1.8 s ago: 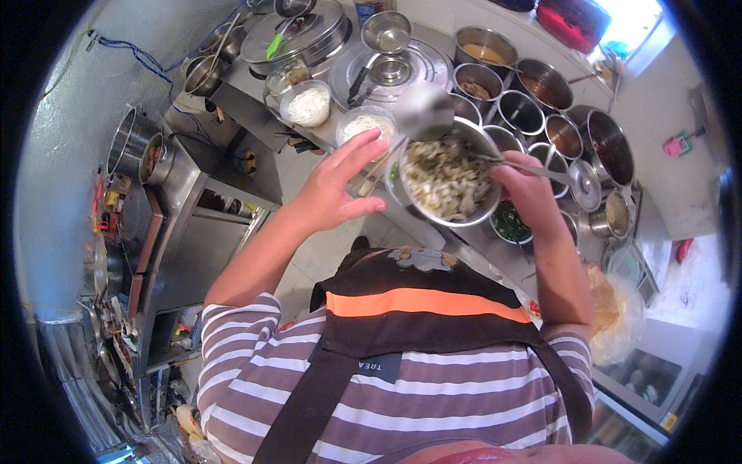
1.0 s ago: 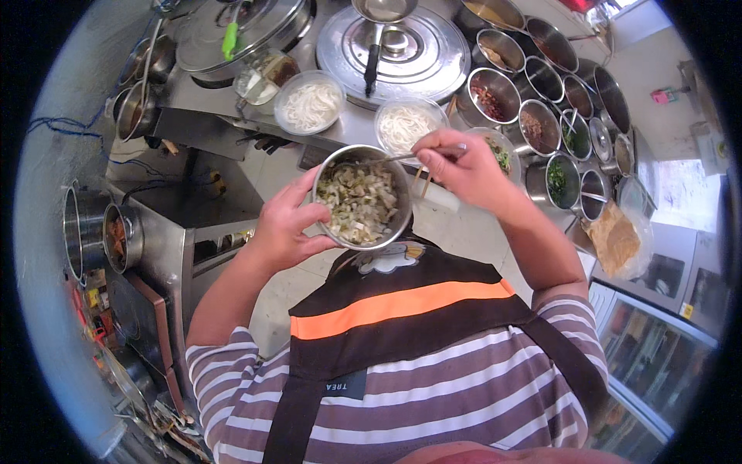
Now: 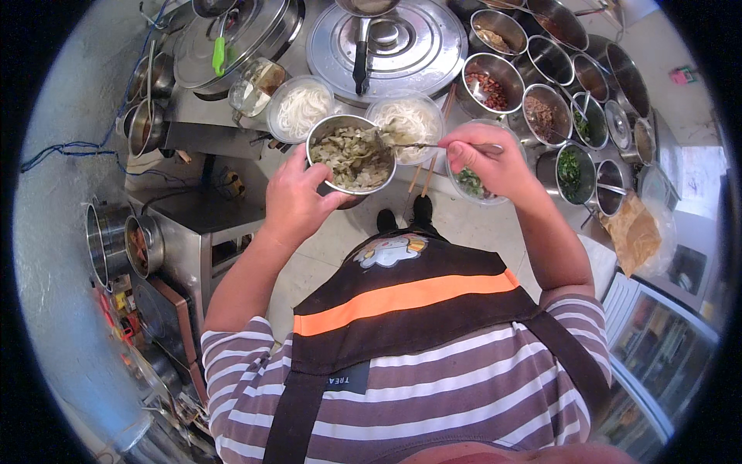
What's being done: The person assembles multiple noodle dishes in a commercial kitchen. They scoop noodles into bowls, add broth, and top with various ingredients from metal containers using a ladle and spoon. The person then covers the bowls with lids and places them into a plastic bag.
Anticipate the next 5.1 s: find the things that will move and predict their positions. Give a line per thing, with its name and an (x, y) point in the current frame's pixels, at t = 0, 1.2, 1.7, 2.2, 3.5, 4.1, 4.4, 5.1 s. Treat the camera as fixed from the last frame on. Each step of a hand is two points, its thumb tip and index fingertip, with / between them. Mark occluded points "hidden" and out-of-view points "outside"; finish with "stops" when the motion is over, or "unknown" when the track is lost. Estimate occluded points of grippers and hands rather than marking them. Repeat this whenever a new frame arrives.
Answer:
steel pot of chopped pickled vegetables: (350, 157) (349, 152) (330, 154) (297, 162) (267, 157) (255, 157) (244, 146) (252, 123)
long steel vegetable spoon: (429, 145) (418, 158) (413, 143) (345, 152) (399, 129) (349, 89) (281, 134) (293, 131)
left hand: (346, 197)/(325, 181) (342, 191)/(325, 175) (320, 195)/(305, 179) (292, 205)/(271, 191) (265, 203)/(243, 191) (255, 198)/(233, 190) (244, 179)/(226, 168) (251, 152)/(235, 140)
right hand: (454, 148)/(446, 147) (441, 159)/(432, 156) (437, 146)/(431, 145) (365, 147)/(356, 148) (421, 128)/(413, 131) (394, 67)/(373, 77) (285, 125)/(282, 132) (305, 119)/(301, 125)

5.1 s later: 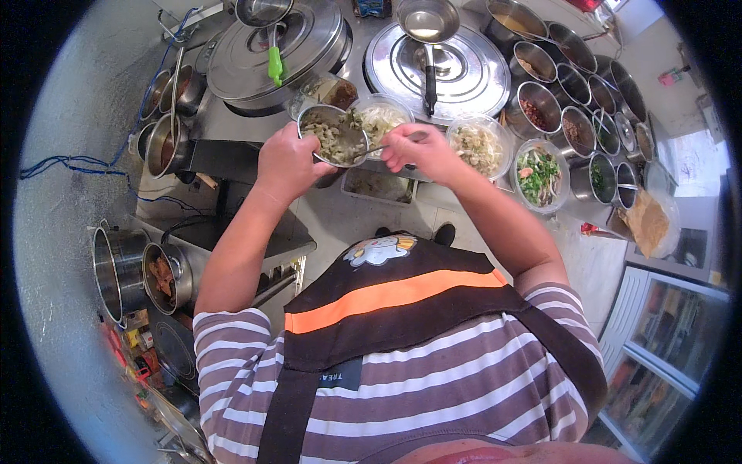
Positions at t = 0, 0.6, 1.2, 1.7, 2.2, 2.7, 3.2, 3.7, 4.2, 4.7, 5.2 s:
steel pot of chopped pickled vegetables: (332, 137) (336, 140) (324, 142) (298, 150) (318, 176) (321, 176) (336, 176) (420, 174) (442, 201) (445, 199) (443, 211)
long steel vegetable spoon: (380, 147) (373, 138) (417, 119) (418, 118) (408, 136) (407, 126) (379, 196) (510, 158) (495, 167) (516, 158) (478, 218)
left hand: (330, 168)/(311, 154) (331, 170)/(315, 154) (323, 171)/(306, 159) (296, 183)/(277, 177) (317, 205)/(300, 200) (318, 207)/(302, 200) (323, 216)/(307, 203) (396, 211)/(385, 194) (427, 230)/(413, 220) (429, 225)/(415, 215) (421, 244)/(410, 229)
right hand: (395, 135)/(387, 142) (378, 133)/(372, 137) (431, 116)/(426, 120) (434, 120)/(427, 121) (419, 139)/(414, 138) (421, 135)/(415, 132) (396, 209)/(383, 196) (524, 177)/(518, 166) (508, 179)/(503, 172) (536, 163)/(526, 160) (494, 228)/(486, 217)

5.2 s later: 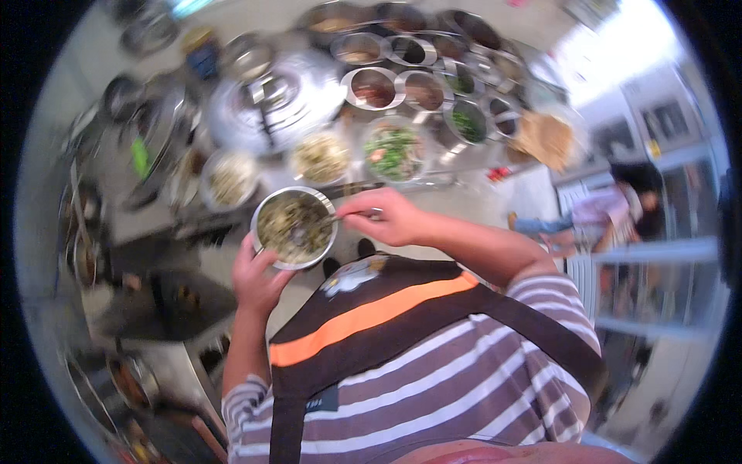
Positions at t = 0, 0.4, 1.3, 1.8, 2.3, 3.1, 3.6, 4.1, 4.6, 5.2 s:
steel pot of chopped pickled vegetables: (294, 227) (397, 167) (523, 95) (517, 97) stops
long steel vegetable spoon: (333, 219) (429, 151) (534, 104) (525, 108) hidden hidden hidden hidden hidden hidden
steel minced-meat spoon: hidden hidden (467, 95) (467, 95) (467, 95) (467, 95) (465, 91) (458, 97) (449, 85) (444, 92)
left hand: (298, 265)/(281, 255) (381, 214)/(367, 192) (494, 185)/(486, 182) (495, 191)/(482, 185) (488, 204)/(475, 201) (479, 209)/(468, 207) (477, 213)/(467, 213) (439, 224)/(431, 225) (383, 214)/(376, 211) (350, 229)/(348, 226)
right hand: (352, 221)/(341, 214) (439, 158)/(434, 156) (534, 105)/(531, 107) (527, 112)/(523, 116) (473, 71)/(469, 65) (488, 75)/(484, 68) (447, 106)/(439, 97) (436, 111)/(437, 110) (446, 88)/(440, 90) (470, 94)/(464, 94)

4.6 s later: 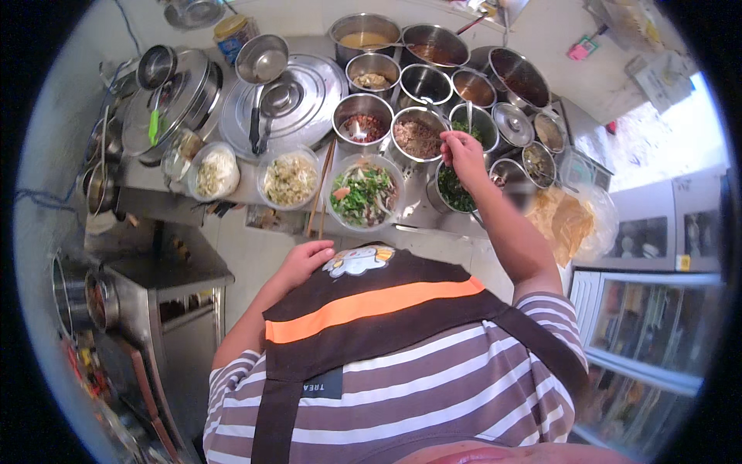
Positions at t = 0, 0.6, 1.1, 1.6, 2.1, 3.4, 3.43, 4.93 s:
steel minced-meat spoon: (435, 136) (430, 143) (316, 153) (271, 173) (375, 139) (436, 147) (436, 147) (193, 173)
left hand: (331, 252)/(333, 245) (296, 255)/(302, 250) (284, 256)/(290, 251) (279, 258)/(285, 252) (278, 256)/(285, 252) (278, 258)/(285, 253) (278, 258)/(285, 254) (260, 273)/(266, 266)
right hand: (449, 137)/(441, 137) (471, 150)/(467, 149) (380, 158)/(375, 154) (328, 204)/(317, 193) (427, 155)/(420, 149) (467, 158)/(462, 154) (468, 157)/(463, 154) (248, 154)/(246, 153)

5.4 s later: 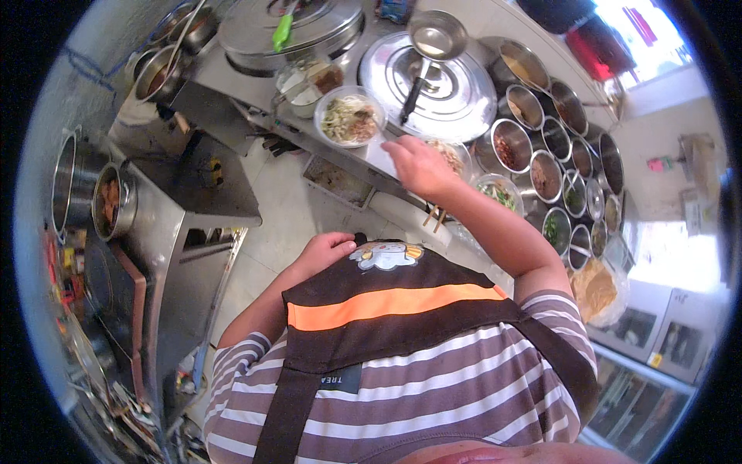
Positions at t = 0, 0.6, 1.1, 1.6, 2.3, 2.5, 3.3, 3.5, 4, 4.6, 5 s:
steel minced-meat spoon: (381, 137) (551, 187) (544, 188) (559, 189) (379, 109) (376, 107) (557, 184) (531, 173) (547, 189) (548, 197) (533, 173)
left hand: (351, 246)/(351, 239) (384, 238)/(384, 233) (384, 240)/(383, 236) (387, 239)/(384, 235) (355, 249)/(354, 242) (346, 251)/(348, 246) (379, 242)/(378, 236) (383, 245)/(381, 239) (378, 239)/(377, 235) stops
right hand: (399, 157)/(389, 146) (561, 192)/(559, 191) (556, 191)/(550, 187) (573, 205)/(569, 200) (391, 123)/(386, 116) (390, 121)/(385, 115) (562, 189)/(560, 186) (538, 180)/(537, 177) (562, 196)/(557, 193) (559, 206)/(554, 202) (558, 197)/(553, 189)

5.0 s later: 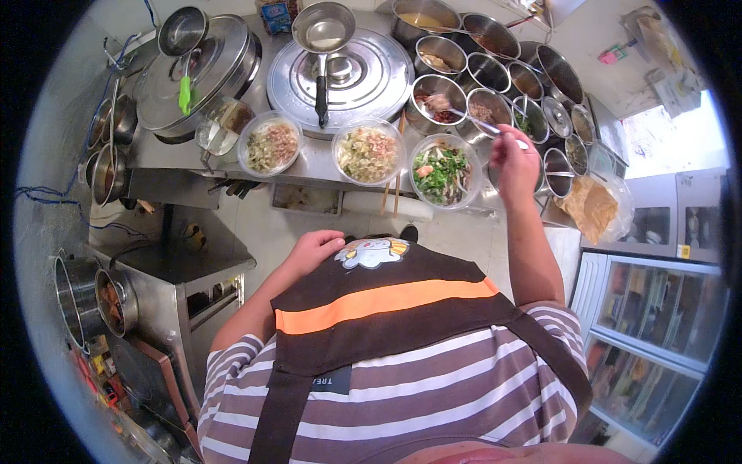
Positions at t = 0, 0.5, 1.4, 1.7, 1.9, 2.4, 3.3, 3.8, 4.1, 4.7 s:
steel minced-meat spoon: (473, 119) (400, 141) (504, 126) (494, 119) hidden hidden hidden hidden hidden hidden
steel peanut spoon: (433, 114) (433, 114) (433, 114) (445, 115) (445, 113) (460, 100) (445, 111) (455, 107) (457, 97) (306, 134)
right hand: (508, 134)/(499, 128) (421, 157)/(417, 150) (511, 147)/(510, 137) (459, 125)/(456, 117) (452, 114)/(449, 114) (487, 102)/(481, 101) (450, 115)/(451, 111) (479, 107)/(473, 106) (485, 96)/(477, 95) (325, 137)/(313, 128)

